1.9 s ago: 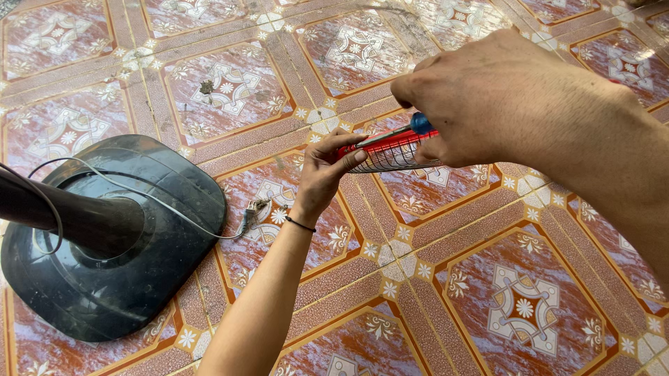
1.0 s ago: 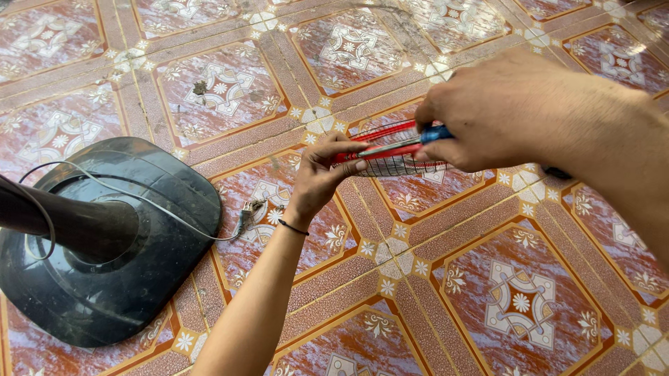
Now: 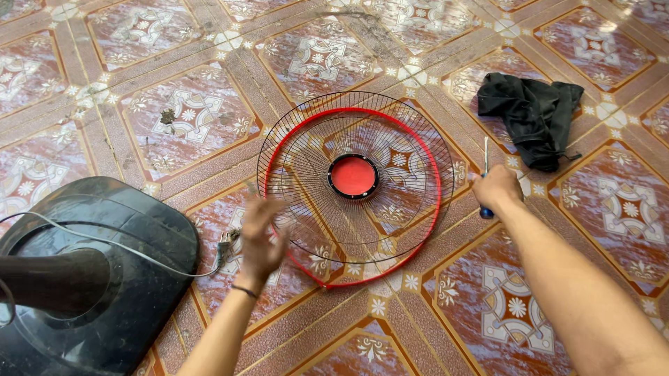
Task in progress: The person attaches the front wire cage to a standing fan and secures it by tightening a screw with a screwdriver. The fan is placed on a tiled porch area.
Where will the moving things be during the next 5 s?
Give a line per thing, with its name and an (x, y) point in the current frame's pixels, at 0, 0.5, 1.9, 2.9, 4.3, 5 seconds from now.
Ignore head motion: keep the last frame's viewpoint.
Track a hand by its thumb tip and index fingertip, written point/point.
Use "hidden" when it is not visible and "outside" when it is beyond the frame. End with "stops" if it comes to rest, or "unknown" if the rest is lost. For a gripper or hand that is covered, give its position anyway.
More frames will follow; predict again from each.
round wire fan cage with red rim and hub: (353, 179) (350, 192) (350, 199) (358, 201) (358, 213) (357, 196)
blue-handled screwdriver: (486, 183) hidden (463, 204) stops
left hand: (291, 220)/(287, 201) (272, 163)/(260, 175) (257, 156)/(267, 161) (276, 149)/(276, 147) (272, 162)/(268, 173) (265, 161)/(263, 170)
right hand: (471, 177)/(487, 184) (421, 159)/(442, 159) (428, 151)/(420, 166) (440, 154)/(440, 153) (435, 158)/(438, 156) (445, 180)/(451, 183)

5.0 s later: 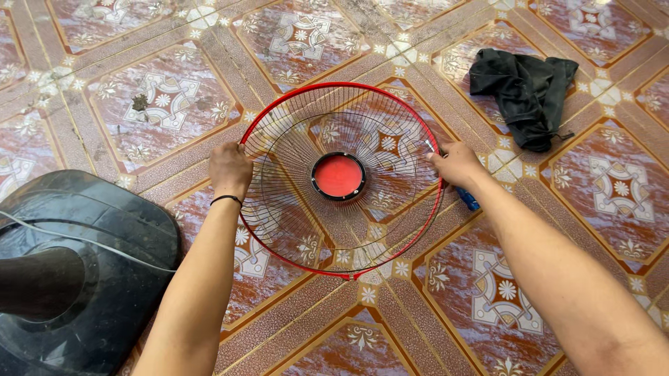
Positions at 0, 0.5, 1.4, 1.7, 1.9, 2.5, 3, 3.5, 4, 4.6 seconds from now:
round wire fan cage with red rim and hub: (340, 176) (335, 162) (330, 156) (331, 156) (331, 153) (328, 153) (327, 158) (330, 185) (335, 191) (347, 240)
left hand: (243, 144)/(241, 154) (232, 148)/(238, 158) (230, 153)/(236, 161) (230, 152)/(235, 159) (230, 148)/(235, 155) (229, 153)/(236, 160) (227, 148)/(231, 160) (236, 152)/(236, 163) (240, 153)/(241, 162) (272, 166)/(273, 166)
right hand: (429, 158)/(435, 161) (424, 168)/(435, 180) (411, 188)/(414, 192) (410, 192)/(417, 197) (400, 191)/(407, 199) (418, 165)/(423, 171) (420, 165)/(429, 159) (423, 160)/(426, 164) (431, 158)/(433, 162) (418, 160)/(421, 161)

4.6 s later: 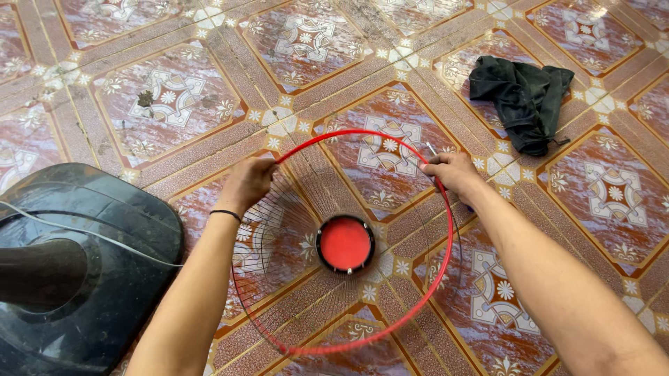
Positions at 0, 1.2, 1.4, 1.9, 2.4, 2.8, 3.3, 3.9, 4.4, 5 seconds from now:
round wire fan cage with red rim and hub: (345, 243) (348, 240) (348, 239) (349, 236) (349, 221) (350, 210) (348, 209) (346, 187) (341, 177) (340, 171)
left hand: (274, 165)/(275, 165) (279, 163)/(277, 157) (280, 162)/(278, 158) (278, 163)/(277, 157) (266, 158)/(269, 156) (261, 158)/(265, 160) (259, 158)/(262, 166) (248, 153)/(252, 160) (239, 153)/(245, 161) (235, 156)/(242, 167)
right hand: (421, 167)/(424, 169) (422, 173)/(424, 167) (422, 174)/(424, 168) (421, 172)/(422, 163) (435, 183)/(443, 175) (440, 171)/(446, 177) (438, 169)/(440, 175) (435, 179)/(444, 181) (429, 191)/(441, 194) (431, 183)/(438, 183)

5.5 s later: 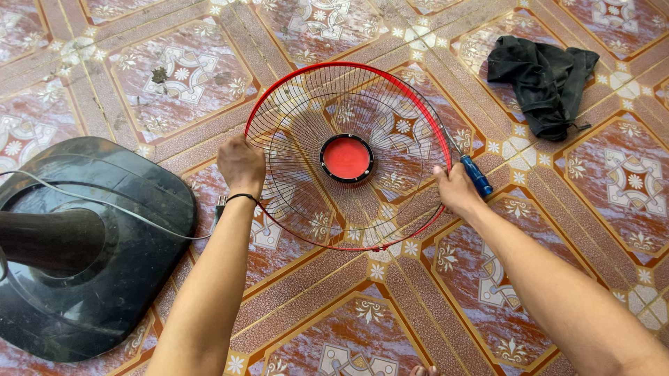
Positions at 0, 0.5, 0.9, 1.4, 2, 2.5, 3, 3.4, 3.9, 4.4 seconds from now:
round wire fan cage with red rim and hub: (346, 158) (348, 156) (346, 154) (348, 162) (348, 160) (349, 159) (349, 154) (358, 127) stops
left hand: (248, 146)/(249, 152) (246, 143)/(250, 153) (243, 141)/(248, 154) (248, 143)/(250, 148) (247, 142)/(251, 150) (250, 141)/(249, 142) (250, 151)/(250, 155) (279, 167)/(284, 178) (285, 161)/(285, 171) (284, 161)/(287, 172)
right hand: (437, 168)/(448, 175) (451, 162)/(447, 168) (451, 154)/(448, 167) (448, 158)/(450, 164) (448, 153)/(449, 159) (448, 151)/(450, 148) (453, 152)/(452, 149) (455, 139)/(459, 137) (453, 143)/(457, 140) (454, 149)/(457, 143)

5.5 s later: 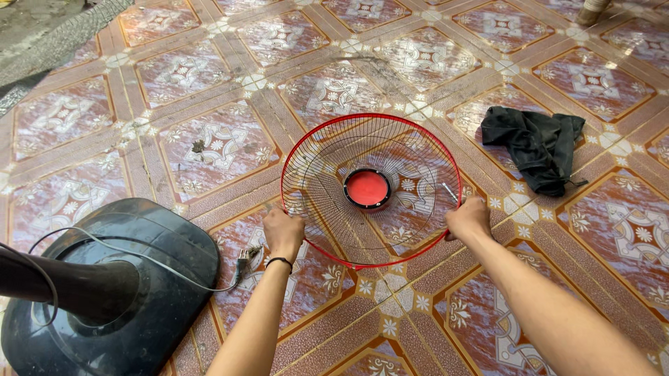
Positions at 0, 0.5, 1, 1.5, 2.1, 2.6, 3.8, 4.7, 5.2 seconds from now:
round wire fan cage with red rim and hub: (368, 189) (374, 203) (372, 221) (375, 227) (375, 224) (371, 221) (373, 152) (357, 114) (358, 105)
left hand: (295, 218)/(290, 224) (289, 190)/(286, 195) (284, 196)/(282, 194) (283, 206)/(283, 208) (284, 202)/(284, 201) (281, 206)/(282, 210) (273, 167)/(275, 166) (267, 153)/(273, 156) (284, 137)/(284, 135)
right hand: (451, 213)/(458, 212) (465, 228)/(471, 217) (468, 232)/(471, 217) (470, 230)/(473, 220) (469, 224)/(474, 216) (459, 232)/(467, 235) (450, 222)/(455, 211) (326, 211)/(332, 186) (307, 191)/(307, 185)

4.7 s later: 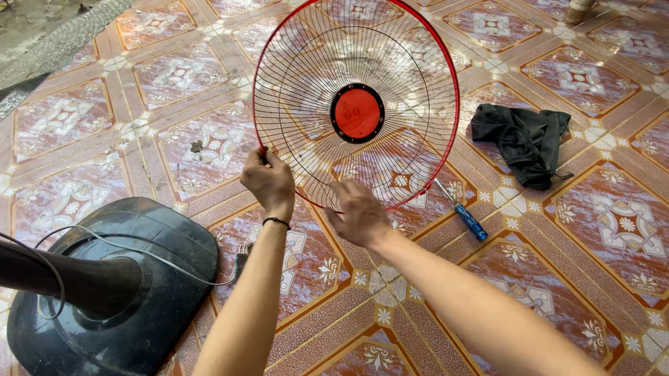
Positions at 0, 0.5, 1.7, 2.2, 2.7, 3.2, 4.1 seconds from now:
round wire fan cage with red rim and hub: (358, 111) (358, 102) (280, 98) (326, 158) (308, 116) outside hidden
left hand: (268, 150)/(273, 153) (284, 133)/(284, 132) (181, 141)/(210, 144) (212, 158)/(225, 165) (163, 110)/(166, 106) outside unknown
right hand: (325, 208)/(332, 183) (307, 187)/(307, 182) (404, 124)/(390, 113) (450, 136)/(431, 122) (432, 84)/(423, 79) outside unknown

